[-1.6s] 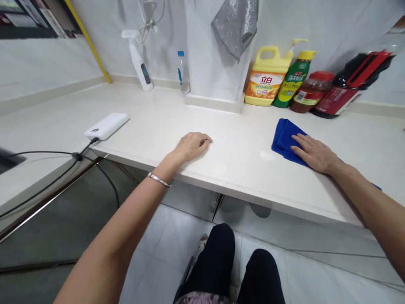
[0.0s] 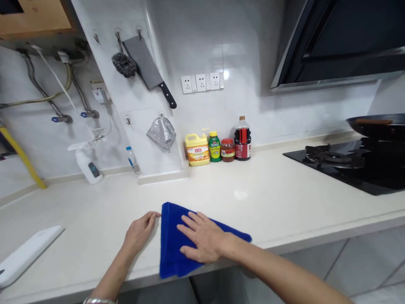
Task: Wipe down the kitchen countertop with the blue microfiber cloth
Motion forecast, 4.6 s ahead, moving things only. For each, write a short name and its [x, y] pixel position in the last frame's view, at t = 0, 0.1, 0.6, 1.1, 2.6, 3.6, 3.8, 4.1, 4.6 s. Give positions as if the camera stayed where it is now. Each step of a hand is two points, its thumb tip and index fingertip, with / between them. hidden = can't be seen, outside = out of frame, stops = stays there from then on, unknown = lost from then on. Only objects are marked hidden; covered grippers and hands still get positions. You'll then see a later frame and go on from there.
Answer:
blue microfiber cloth: [192, 239] [202, 233] [264, 212] [262, 209] [243, 173] [227, 185] [224, 178] [225, 172] [219, 186]
left hand: [154, 215]/[159, 217] [154, 216]/[158, 218] [160, 210]/[163, 210] [188, 199]/[191, 197] [185, 195]/[189, 197] stops
right hand: [180, 253]/[178, 226] [192, 245]/[189, 221] [254, 216]/[248, 200] [253, 212]/[248, 198] [234, 173]/[238, 167] [220, 188]/[224, 179] [218, 180]/[223, 172] [218, 174]/[223, 168] [213, 189]/[216, 179]

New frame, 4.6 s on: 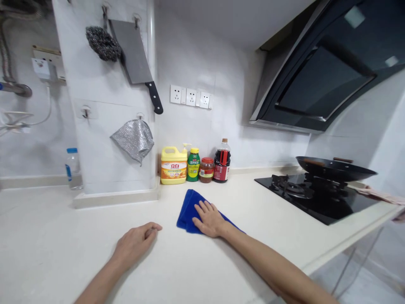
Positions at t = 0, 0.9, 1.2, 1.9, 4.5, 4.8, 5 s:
blue microfiber cloth: [199, 215] [191, 204] [191, 198] [195, 256] [249, 194] [225, 194] [188, 203]
right hand: [192, 218]/[196, 205] [184, 207]/[190, 197] [183, 200]/[188, 191] [187, 276]/[184, 240] [243, 194]/[249, 190] [217, 195]/[225, 190] [180, 206]/[187, 195]

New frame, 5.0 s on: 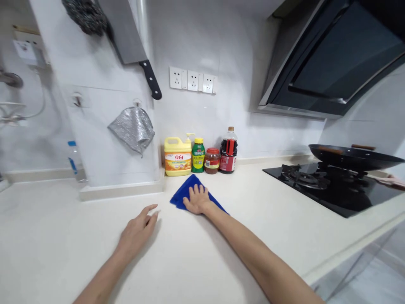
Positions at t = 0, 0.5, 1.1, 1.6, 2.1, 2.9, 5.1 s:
blue microfiber cloth: [193, 195] [178, 234] [253, 260] [295, 207] [272, 189] [187, 214] [259, 176]
left hand: [155, 212]/[157, 206] [138, 208]/[142, 203] [142, 209]/[144, 207] unknown
right hand: [184, 197]/[192, 187] [165, 253]/[165, 223] [259, 288]/[237, 242] [289, 211]/[286, 199] [265, 188]/[271, 184] [177, 222]/[181, 203] [254, 175]/[257, 171]

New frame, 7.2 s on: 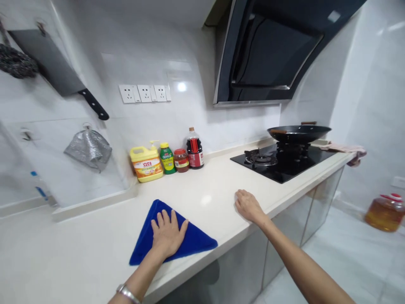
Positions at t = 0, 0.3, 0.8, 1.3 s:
blue microfiber cloth: [168, 235] [172, 252] [191, 209] [169, 199]
left hand: [186, 223]/[172, 213] [199, 238]/[182, 223] [207, 201]/[196, 192] [182, 190]/[173, 185]

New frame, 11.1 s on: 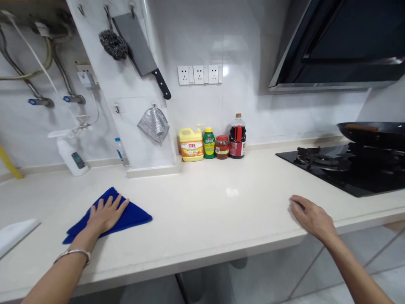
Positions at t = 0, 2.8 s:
blue microfiber cloth: [110, 216] [66, 233]
left hand: [123, 204]/[124, 198] [94, 212]/[79, 211]

